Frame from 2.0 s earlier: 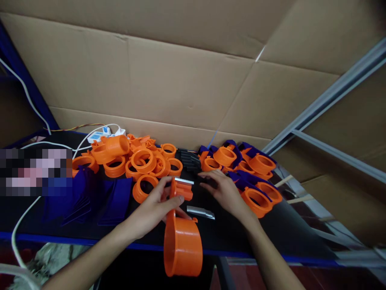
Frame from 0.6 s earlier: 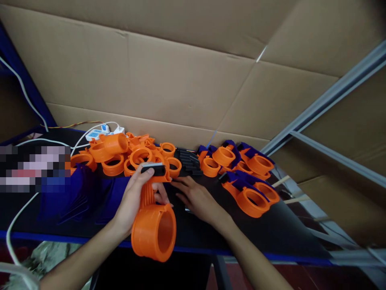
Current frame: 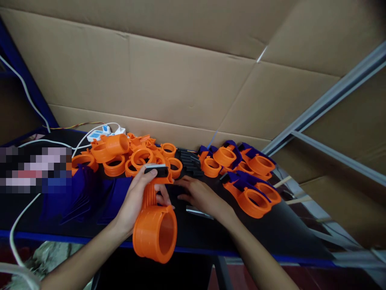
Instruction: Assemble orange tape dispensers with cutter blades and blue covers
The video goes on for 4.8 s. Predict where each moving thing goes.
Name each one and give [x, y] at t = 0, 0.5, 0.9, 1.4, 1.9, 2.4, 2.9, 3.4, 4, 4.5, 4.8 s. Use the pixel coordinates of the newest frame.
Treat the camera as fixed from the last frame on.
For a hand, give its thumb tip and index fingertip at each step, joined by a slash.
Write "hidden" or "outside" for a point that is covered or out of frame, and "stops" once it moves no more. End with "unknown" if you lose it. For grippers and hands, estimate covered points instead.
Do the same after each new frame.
orange tape dispenser body: [154, 217] [156, 219] [155, 219] [160, 224] [160, 227] [183, 239] [181, 240] [150, 246] [171, 223] [148, 219] [95, 200]
black roller: [159, 172] [163, 174] [159, 172] [168, 178] [169, 181] [180, 185] [180, 193] [181, 204] hidden hidden hidden
small blue end cap: hidden hidden [189, 180] [179, 185] [180, 188] [194, 191] hidden hidden hidden hidden [61, 155]
left hand: [158, 171]/[159, 174] [161, 173]/[163, 177] [159, 171]/[161, 174] [170, 178]/[168, 175] [174, 188]/[171, 178] [172, 194]/[181, 175] [174, 201]/[178, 175] [171, 212]/[188, 189] [169, 182]/[160, 161] [127, 155]/[154, 152] [42, 148]/[111, 132]
right hand: [180, 196]/[171, 186] [184, 197]/[173, 180] [187, 189]/[181, 171] [180, 194]/[177, 171] [181, 195]/[178, 174] [188, 200]/[187, 178] [195, 207]/[189, 179] [188, 201]/[187, 197] [169, 221]/[170, 192] [161, 202]/[170, 178] [135, 212]/[141, 217]

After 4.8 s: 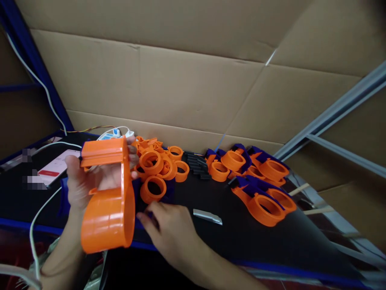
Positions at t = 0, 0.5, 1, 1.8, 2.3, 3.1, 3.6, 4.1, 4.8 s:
orange tape dispenser body: [109, 197] [125, 184] [124, 182] [164, 186] [164, 186] [171, 222] [171, 206] [199, 170] [228, 155]
small blue end cap: [81, 155] [103, 152] [96, 148] [147, 159] [149, 161] [160, 253] [159, 227] [185, 142] hidden
blue cover plate: hidden hidden [153, 185] [171, 167] [171, 168] [188, 228] [188, 218] [203, 151] [234, 141]
left hand: [68, 150]/[123, 136] [96, 145]/[132, 140] [95, 140]/[125, 133] [154, 161]/[152, 158] [156, 163]/[151, 158] [176, 265]/[178, 191] [174, 242]/[174, 178] [156, 166]/[154, 150] [172, 180]/[182, 176]
right hand: [144, 212]/[149, 217] [136, 203]/[132, 205] [168, 185]/[162, 181] [191, 180]/[187, 181] [189, 180]/[185, 181] [191, 216]/[194, 208] [189, 200]/[188, 200] [209, 162]/[207, 153] unknown

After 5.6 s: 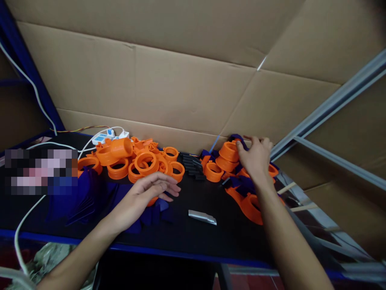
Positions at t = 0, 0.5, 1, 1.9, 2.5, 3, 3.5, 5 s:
orange tape dispenser body: [145, 163] [145, 163] [149, 162] [143, 180] [149, 195] [151, 197] [163, 227] [170, 226]
serrated metal blade: hidden hidden hidden hidden hidden hidden [201, 195] [176, 179]
left hand: [168, 182]/[178, 182] [164, 178]/[173, 180] [141, 162]/[145, 163] [137, 158]/[136, 154] [153, 164]/[151, 157] [156, 167]/[155, 159] [179, 196]/[175, 181] [176, 186]/[175, 179]
right hand: [239, 140]/[246, 136] [172, 178]/[171, 173] [155, 163]/[155, 151] [162, 179]/[157, 178] [204, 220]/[193, 213] [207, 212]/[202, 212] [200, 199]/[199, 198] [194, 188]/[192, 178]

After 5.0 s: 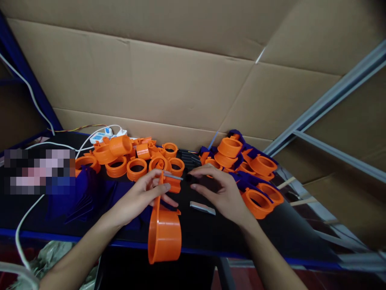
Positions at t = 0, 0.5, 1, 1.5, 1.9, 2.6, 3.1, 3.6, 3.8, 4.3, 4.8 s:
orange tape dispenser body: [165, 222] [171, 226] [146, 213] [134, 204] [140, 199] [162, 219] [157, 224] [161, 233] [159, 235] [164, 239] [165, 243]
black roller: [189, 178] [172, 181] [154, 165] [136, 161] [137, 158] [163, 179] [162, 177] [169, 185] [169, 186] [171, 189] [173, 191]
small blue end cap: hidden hidden hidden hidden hidden [185, 180] [177, 184] [180, 192] [179, 194] [182, 199] [184, 202]
serrated metal blade: [173, 176] [172, 175] [154, 159] [146, 155] [141, 152] [164, 173] [161, 172] [169, 178] [169, 179] [172, 182] [174, 183]
left hand: [173, 183]/[173, 176] [178, 185]/[177, 179] [148, 162]/[159, 169] [132, 150]/[144, 162] [135, 154]/[141, 157] [175, 182]/[172, 176] [169, 176]/[171, 177] [174, 186]/[172, 183] [175, 193]/[171, 186] [179, 195]/[175, 192] [171, 201]/[181, 182]
right hand: [192, 185]/[190, 174] [181, 187]/[174, 183] [197, 181]/[183, 176] [169, 217]/[168, 208] [176, 212]/[173, 210] [189, 177]/[185, 173] [179, 193]/[176, 168] [183, 198]/[178, 176] [183, 200]/[180, 178] [187, 203]/[181, 182] [190, 204]/[184, 182]

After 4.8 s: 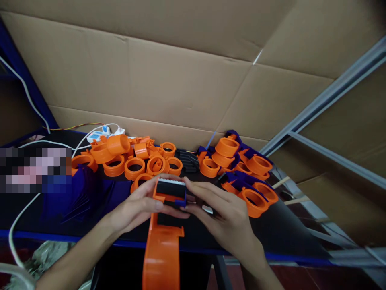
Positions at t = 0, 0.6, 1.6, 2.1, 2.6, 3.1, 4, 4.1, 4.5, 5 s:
orange tape dispenser body: [162, 242] [157, 200] [114, 174] [98, 174] [146, 174] [161, 183] [161, 182] [159, 182] [156, 210] [159, 225]
black roller: [171, 189] [153, 165] hidden hidden hidden hidden hidden hidden hidden hidden
small blue end cap: [182, 201] hidden [70, 150] [56, 147] [127, 163] [139, 170] [142, 176] [143, 183] [146, 243] [142, 263]
blue cover plate: hidden hidden hidden hidden [188, 167] [175, 172] [175, 173] [175, 176] [176, 209] [178, 217]
serrated metal blade: [171, 182] hidden hidden hidden [123, 150] [134, 158] [135, 162] [134, 166] [138, 212] [143, 229]
left hand: [168, 200]/[179, 180] [153, 179]/[150, 157] [60, 140]/[100, 137] [38, 132]/[95, 127] [136, 161]/[132, 150] [147, 169]/[142, 154] [152, 178]/[143, 157] [157, 189]/[142, 156] [160, 236]/[150, 181] [161, 252]/[161, 193]
right hand: [187, 203]/[182, 180] [168, 209]/[161, 192] [119, 222]/[115, 219] [128, 218]/[123, 220] [204, 169]/[206, 155] [191, 172]/[192, 163] [191, 175]/[194, 168] [190, 177]/[192, 168] [180, 198]/[176, 183] [180, 206]/[182, 195]

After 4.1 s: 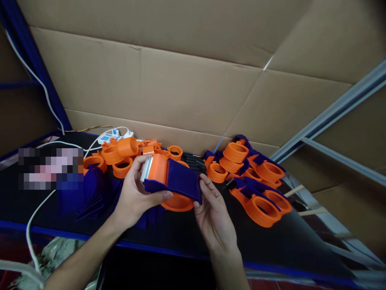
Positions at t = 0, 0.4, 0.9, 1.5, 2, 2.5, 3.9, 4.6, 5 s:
orange tape dispenser body: [169, 185] [166, 214] [169, 229] [169, 231] [165, 225] [158, 197] hidden [258, 174] [258, 174]
small blue end cap: [154, 186] [158, 245] [156, 265] [152, 268] [151, 254] [144, 168] hidden hidden hidden
blue cover plate: [184, 180] [188, 214] [190, 222] [188, 224] [182, 228] [170, 185] hidden hidden [264, 159]
serrated metal blade: [146, 168] [150, 214] [156, 232] [156, 234] [151, 221] hidden hidden hidden hidden
left hand: [168, 192]/[153, 159] [171, 239]/[164, 184] [173, 256]/[175, 197] [169, 254]/[179, 205] [165, 263]/[171, 195] [158, 170]/[152, 158] [174, 181]/[182, 182] stops
right hand: [200, 181]/[201, 173] [191, 203]/[187, 187] [192, 210]/[193, 200] [193, 214]/[197, 209] [190, 213]/[191, 205] [177, 208]/[175, 184] unknown

